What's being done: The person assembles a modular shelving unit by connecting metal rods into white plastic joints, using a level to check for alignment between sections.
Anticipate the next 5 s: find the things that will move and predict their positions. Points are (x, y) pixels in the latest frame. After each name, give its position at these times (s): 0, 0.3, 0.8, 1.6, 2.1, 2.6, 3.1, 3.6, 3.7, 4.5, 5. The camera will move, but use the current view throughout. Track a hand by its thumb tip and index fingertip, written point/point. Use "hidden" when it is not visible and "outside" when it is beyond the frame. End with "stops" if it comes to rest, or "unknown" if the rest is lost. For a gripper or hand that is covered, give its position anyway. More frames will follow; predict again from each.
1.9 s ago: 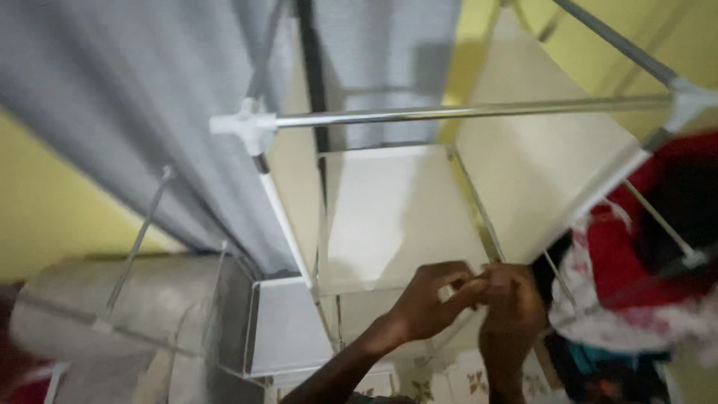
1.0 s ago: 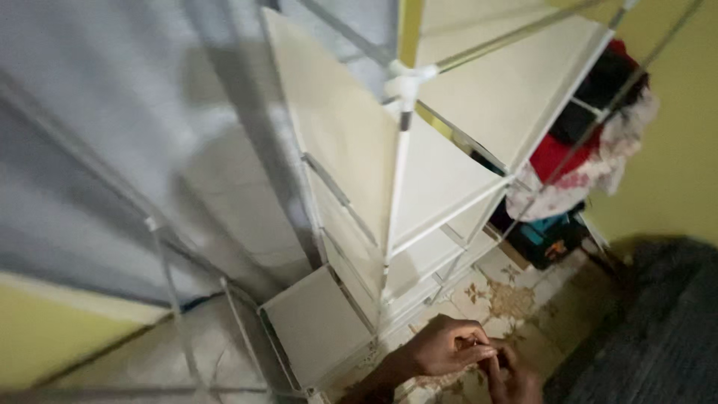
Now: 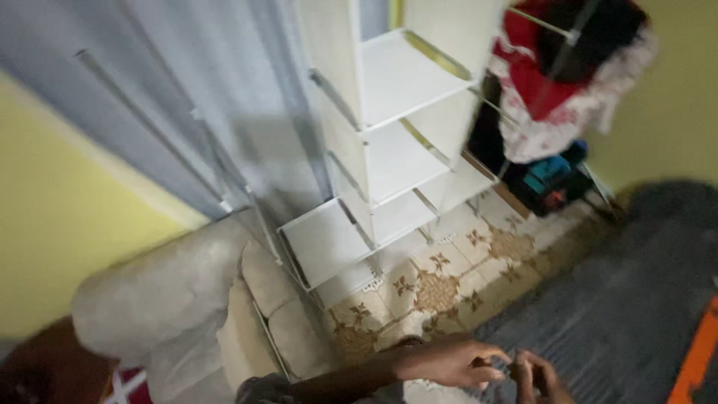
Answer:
left hand: (496, 378)/(507, 365) outside outside outside outside outside outside outside outside outside outside
right hand: (523, 359)/(526, 354) outside outside outside outside outside outside outside outside outside outside

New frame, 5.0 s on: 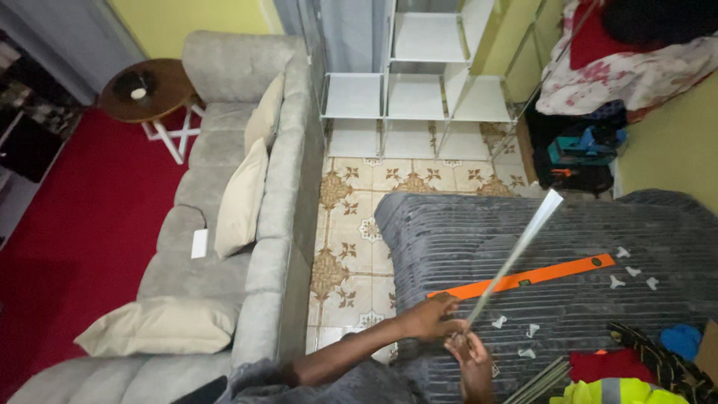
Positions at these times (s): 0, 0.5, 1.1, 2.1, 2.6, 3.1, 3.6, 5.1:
silver metal rod: (508, 267) (442, 258) (444, 260) (361, 227) (330, 198) (360, 107) (415, 46) (295, 8)
silver metal rod: (505, 265) (438, 257) (439, 260) (353, 226) (335, 194) (393, 99) (411, 12) (273, 78)
left hand: (464, 330)/(459, 307) (442, 304)/(445, 302) (432, 316)/(432, 314) (355, 268)/(357, 271) (338, 255)/(336, 258) (372, 154)/(375, 154) (378, 70)/(379, 75) (289, 105)/(283, 104)
right hand: (463, 339)/(459, 330) (430, 336)/(430, 331) (426, 339)/(428, 330) (368, 304)/(371, 301) (328, 285)/(338, 282) (366, 187)/(366, 187) (401, 117)/(396, 118) (320, 34)/(319, 38)

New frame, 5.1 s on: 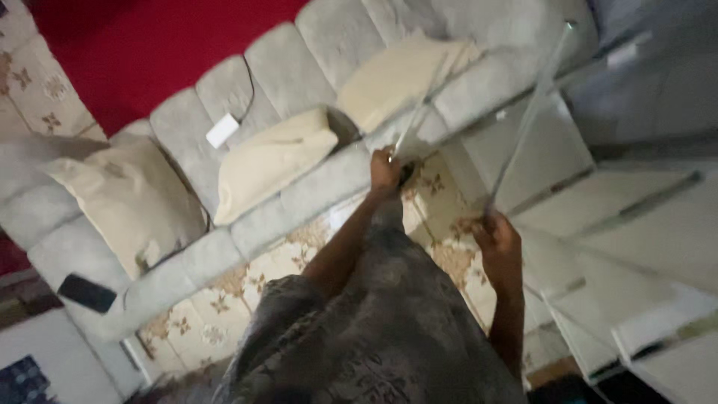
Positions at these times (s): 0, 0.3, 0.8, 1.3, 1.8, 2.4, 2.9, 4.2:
silver metal rod: (527, 126) (550, 54) (510, 26) outside outside hidden outside (475, 242)
silver metal rod: (417, 110) (427, 96) (422, 90) (431, 80) (471, 112) (471, 112) hidden hidden
left hand: (396, 155)/(393, 144) (399, 136)/(399, 126) (398, 132)/(393, 123) (399, 119)/(394, 111) (547, 17)/(545, 3) outside outside (538, 216)/(535, 277)
right hand: (476, 223)/(474, 215) (489, 157)/(487, 157) (492, 120)/(490, 117) (546, 104)/(538, 97) (664, 74)/(620, 75) outside (594, 205)/(582, 188) (433, 296)/(431, 292)

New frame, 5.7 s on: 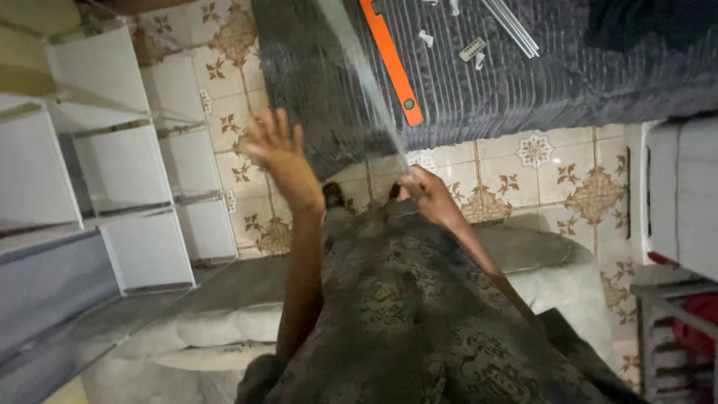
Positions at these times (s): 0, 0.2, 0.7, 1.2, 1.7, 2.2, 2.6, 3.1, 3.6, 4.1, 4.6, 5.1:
silver metal rod: (366, 88) (358, 143) (391, 53) (333, 57) (383, 60) (365, 107) (353, 138) (293, 192) (216, 193) (144, 260) (62, 230) (33, 145)
left hand: (249, 154)/(247, 119) (297, 109)/(296, 81) (289, 29)/(294, 11) (268, 9)/(294, 12) (337, 33)/(346, 38) (279, 172)/(277, 130) (246, 266)/(251, 198) (214, 361)/(215, 302) (146, 397)/(162, 330) (16, 315)/(53, 257) outside outside
right hand: (402, 187)/(399, 189) (418, 191)/(417, 190) (424, 139)/(418, 147) (422, 106)/(419, 100) (463, 74)/(457, 73) (431, 105)/(438, 128) (402, 166)/(411, 179) (343, 211)/(356, 226) (268, 223)/(279, 239) (187, 215)/(201, 219) (136, 201)/(159, 201) (114, 145)/(133, 148)

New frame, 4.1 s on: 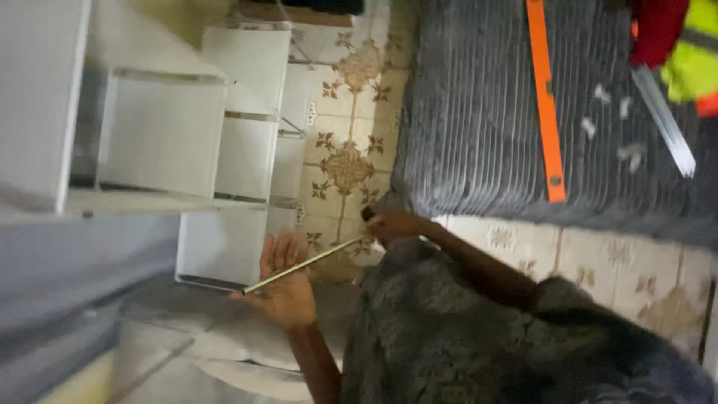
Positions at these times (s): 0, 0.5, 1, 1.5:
silver metal rod: (306, 264) (258, 210) (276, 121) outside
left hand: (232, 294)/(271, 240) (193, 193)/(222, 193) (232, 57)/(264, 70) outside
right hand: (369, 232)/(372, 239) (325, 202)/(335, 208) (332, 143)/(334, 149) outside/(343, 10)

